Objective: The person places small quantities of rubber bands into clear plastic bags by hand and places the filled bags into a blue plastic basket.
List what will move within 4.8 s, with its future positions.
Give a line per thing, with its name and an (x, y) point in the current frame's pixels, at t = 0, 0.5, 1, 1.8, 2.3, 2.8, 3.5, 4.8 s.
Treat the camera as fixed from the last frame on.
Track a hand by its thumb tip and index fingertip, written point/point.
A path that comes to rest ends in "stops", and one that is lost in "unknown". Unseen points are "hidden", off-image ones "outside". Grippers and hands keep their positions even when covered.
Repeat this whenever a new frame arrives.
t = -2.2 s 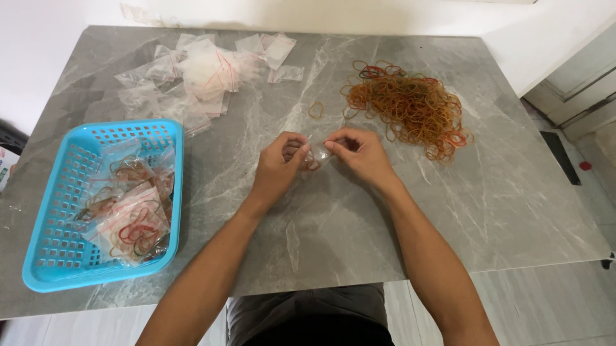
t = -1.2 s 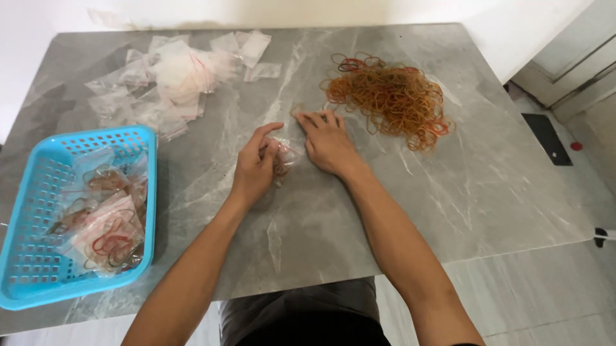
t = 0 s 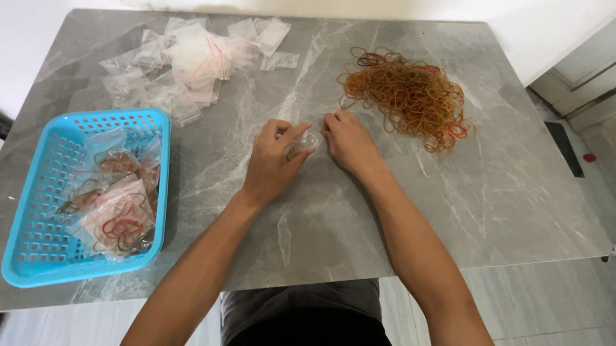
small clear zip bag with rubber bands: (303, 144) (300, 146) (300, 146) (304, 153) (308, 145) (314, 155) (309, 163) (304, 151)
left hand: (312, 148)/(307, 125) (310, 150)/(306, 124) (310, 150)/(308, 126) (309, 155)/(311, 136) (313, 157)/(311, 124) (308, 143)/(307, 138) (307, 141)/(306, 142) (295, 129)/(303, 152)
right hand: (325, 133)/(327, 131) (337, 148)/(329, 146) (339, 133)/(342, 130) (317, 152)/(297, 153) (316, 146)/(310, 138) (317, 151)/(315, 138) (314, 146)/(314, 147) (312, 138)/(315, 143)

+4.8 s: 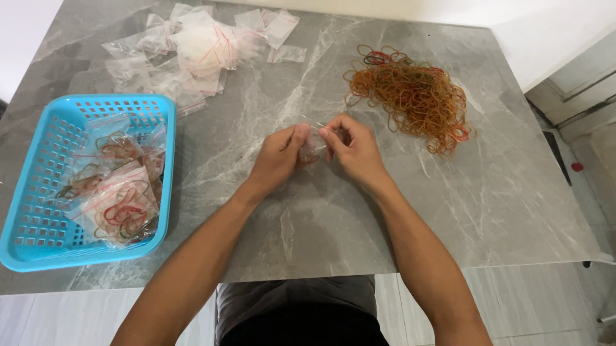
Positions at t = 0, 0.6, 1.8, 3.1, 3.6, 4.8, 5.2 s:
small clear zip bag with rubber bands: (311, 145) (311, 145) (123, 215) (142, 220) stops
small clear zip bag: (191, 104) (191, 104) (191, 104) (218, 112) (313, 138) (311, 147) (322, 142)
left hand: (305, 123)/(310, 146) (308, 129)/(299, 147) (306, 142)/(303, 157) (322, 156)/(313, 158) (318, 141)/(309, 142) (308, 146)/(314, 143) (309, 163)/(326, 127)
right hand: (321, 132)/(323, 137) (315, 127)/(306, 132) (109, 267)/(119, 241) (226, 121)/(222, 121) (316, 141)/(322, 133) (319, 146)/(314, 142) (317, 146)/(320, 139)

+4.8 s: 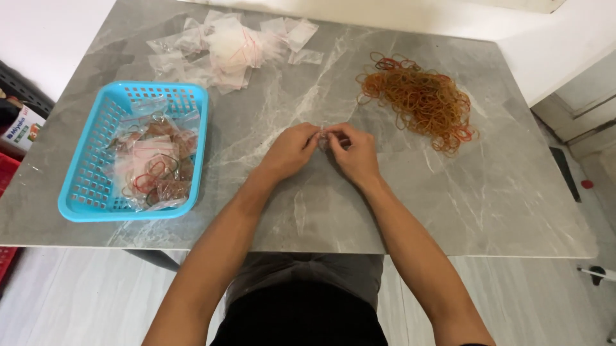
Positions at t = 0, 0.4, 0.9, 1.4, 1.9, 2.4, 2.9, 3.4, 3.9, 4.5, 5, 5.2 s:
small clear zip bag: (322, 138) (332, 134) (335, 137) (330, 139) (329, 140) (329, 140) (326, 140) (320, 143) (319, 141) (315, 127) stops
left hand: (320, 135)/(325, 135) (320, 151)/(337, 118) (331, 156)/(334, 120) (329, 158)/(333, 123) (330, 154)/(333, 123) (330, 158)/(335, 123) (330, 155)/(333, 125) (329, 159)/(330, 125) (324, 155)/(328, 125) (320, 134)/(321, 112) stops
right hand: (329, 136)/(325, 132) (328, 136)/(331, 129) (327, 135)/(328, 129) (325, 135)/(326, 133) (327, 133)/(327, 133) (327, 131)/(326, 136) (326, 132)/(326, 137) (327, 135)/(328, 132) (326, 134)/(327, 132) (466, 98)/(467, 97) (470, 132)/(477, 136) (487, 132)/(488, 134)

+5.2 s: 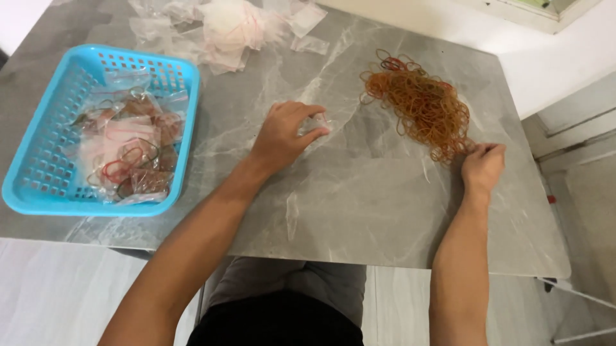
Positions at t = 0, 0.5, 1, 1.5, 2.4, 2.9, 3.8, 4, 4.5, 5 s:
small clear zip bag: (319, 123) (323, 128) (323, 123) (322, 133) (329, 137) (329, 133) (330, 131) (329, 134) stops
red rubber band: (469, 147) (434, 134) (329, 117) (326, 127) (326, 136) stops
left hand: (327, 132)/(324, 113) (331, 138)/(329, 114) (328, 137)/(326, 108) (328, 140)/(334, 116) (325, 122)/(332, 128) stops
right hand: (484, 146)/(484, 149) (434, 124)/(440, 120) (338, 112)/(344, 108) (325, 132)/(328, 125) (328, 146)/(326, 135) (325, 135)/(328, 131) (330, 140)/(334, 127) (328, 141)/(335, 136) stops

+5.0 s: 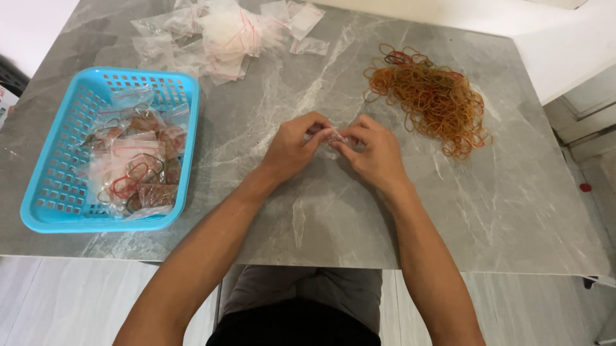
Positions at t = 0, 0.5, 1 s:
left hand: (332, 130)/(332, 128) (326, 125)/(332, 123) (340, 151)/(338, 117)
right hand: (335, 146)/(337, 139) (340, 137)/(344, 137) (344, 128)/(335, 125)

